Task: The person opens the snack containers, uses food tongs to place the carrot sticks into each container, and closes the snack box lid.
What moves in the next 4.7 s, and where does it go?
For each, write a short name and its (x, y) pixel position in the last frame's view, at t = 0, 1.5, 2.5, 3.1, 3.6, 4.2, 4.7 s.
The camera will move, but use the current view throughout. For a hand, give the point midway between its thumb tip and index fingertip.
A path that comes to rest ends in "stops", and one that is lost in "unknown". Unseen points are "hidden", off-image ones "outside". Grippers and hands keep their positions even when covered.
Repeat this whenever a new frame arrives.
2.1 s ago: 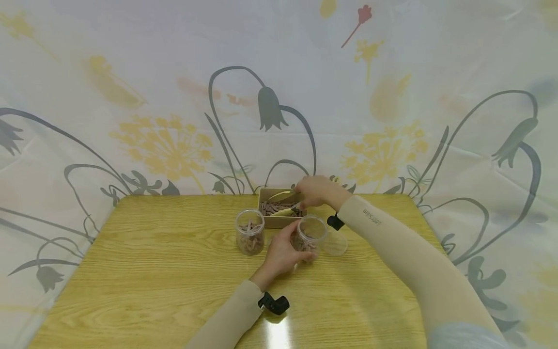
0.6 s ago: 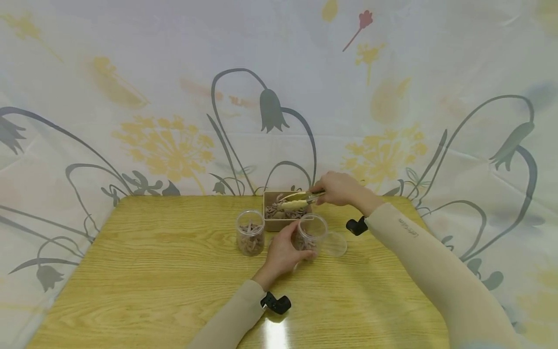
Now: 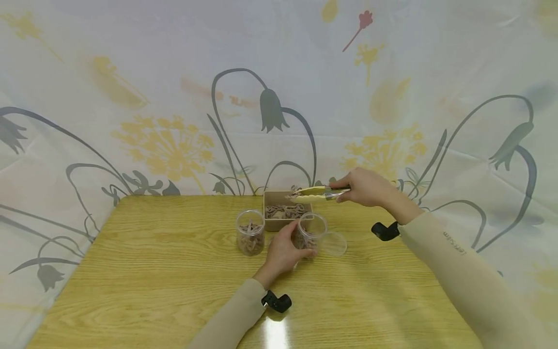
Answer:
yellow-tipped food tongs: (324, 193) (345, 215) (325, 196) (311, 202) stops
bunch of purple snack sticks: (295, 193) (306, 222) hidden hidden hidden hidden hidden
right hand: (334, 195) (357, 217) (336, 195) (317, 201) stops

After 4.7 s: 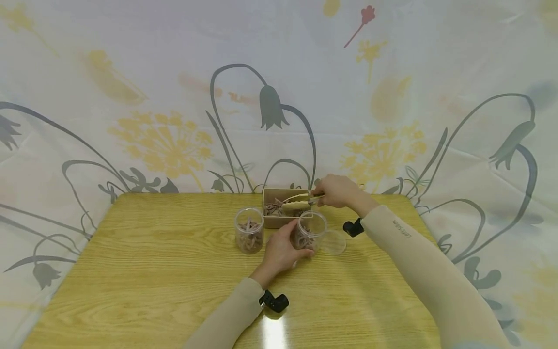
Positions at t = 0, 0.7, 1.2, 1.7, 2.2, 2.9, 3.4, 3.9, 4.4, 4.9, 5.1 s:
yellow-tipped food tongs: (307, 200) (312, 193) (312, 186) (317, 186) (336, 196) (347, 218) (348, 220) (348, 207) (342, 200) (324, 197) (320, 197)
bunch of purple snack sticks: (278, 205) (283, 193) (280, 184) (284, 183) (298, 192) (305, 218) (305, 224) hidden hidden hidden hidden
right hand: (316, 200) (321, 194) (322, 187) (328, 187) (348, 198) (357, 221) (360, 222) (358, 210) (351, 202) (332, 198) (328, 198)

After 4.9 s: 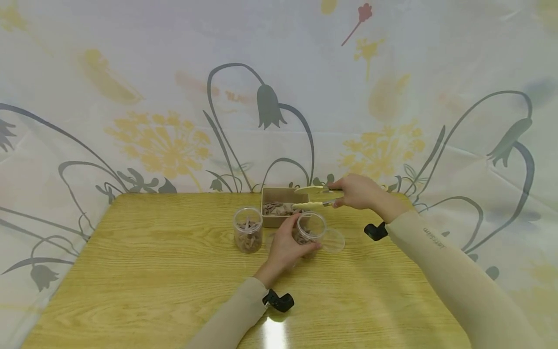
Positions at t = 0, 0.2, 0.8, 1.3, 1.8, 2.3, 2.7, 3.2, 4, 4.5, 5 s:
yellow-tipped food tongs: (323, 196) (319, 196) (307, 200) (308, 199) (303, 201) (301, 204) (303, 200) (311, 191) (325, 189) (342, 211) (346, 216)
bunch of purple snack sticks: hidden hidden hidden hidden hidden (274, 207) (274, 204) (280, 194) (290, 186) (299, 208) (303, 215)
right hand: (331, 197) (326, 197) (315, 201) (318, 201) (310, 203) (309, 204) (312, 199) (320, 192) (336, 192) (354, 212) (356, 219)

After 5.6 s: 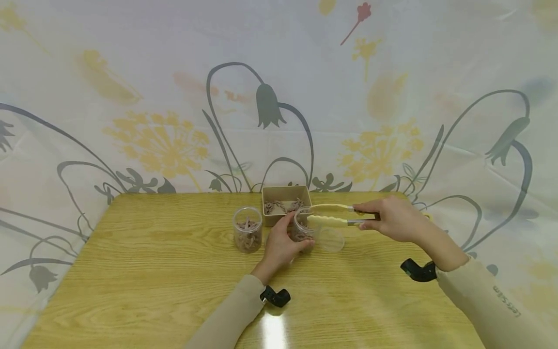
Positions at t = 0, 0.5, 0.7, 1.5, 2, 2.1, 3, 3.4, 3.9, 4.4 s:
yellow-tipped food tongs: (347, 215) (345, 201) (338, 192) (297, 190) (293, 191) (294, 190) (303, 194) stops
right hand: (357, 218) (354, 203) (349, 194) (305, 186) (298, 188) (300, 186) (312, 193) stops

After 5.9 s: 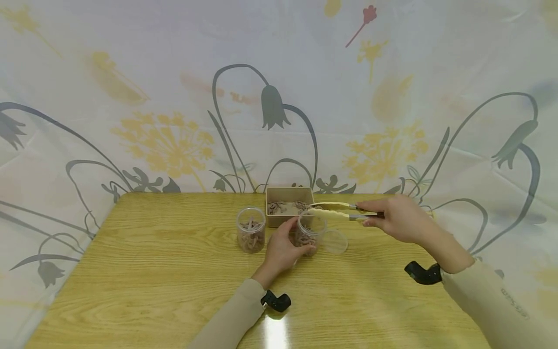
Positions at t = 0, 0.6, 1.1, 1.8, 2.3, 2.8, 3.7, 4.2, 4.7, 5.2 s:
yellow-tipped food tongs: (350, 211) (346, 223) (347, 220) (343, 203) (332, 197) (319, 199) (297, 201) (295, 203) (299, 203) (310, 196)
bunch of purple snack sticks: (307, 209) (306, 221) (306, 224) hidden hidden hidden hidden hidden hidden hidden
bunch of purple snack sticks: hidden hidden hidden hidden hidden hidden hidden (272, 207) (273, 206) (281, 196)
right hand: (360, 214) (357, 226) (357, 223) (354, 206) (341, 199) (326, 201) (303, 201) (304, 202) (307, 202) (318, 196)

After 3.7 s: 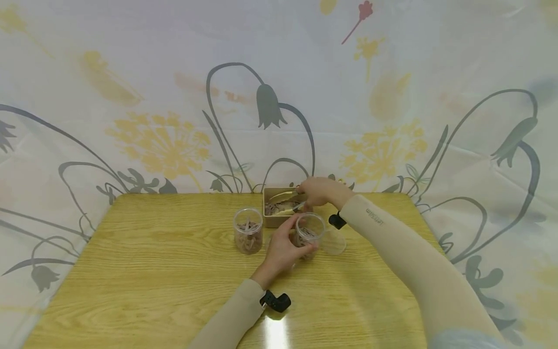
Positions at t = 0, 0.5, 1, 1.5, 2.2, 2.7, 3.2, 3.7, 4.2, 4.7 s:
yellow-tipped food tongs: (295, 201) (293, 203) (297, 203) (307, 196) (326, 188) (343, 209) (347, 224) (347, 224) (348, 218) (335, 200)
bunch of purple snack sticks: hidden (270, 207) (271, 206) (278, 197) (291, 185) (302, 205) (304, 219) (304, 221) hidden hidden
right hand: (301, 201) (302, 202) (305, 202) (316, 196) (337, 191) (355, 212) (358, 225) (358, 226) (358, 220) (346, 204)

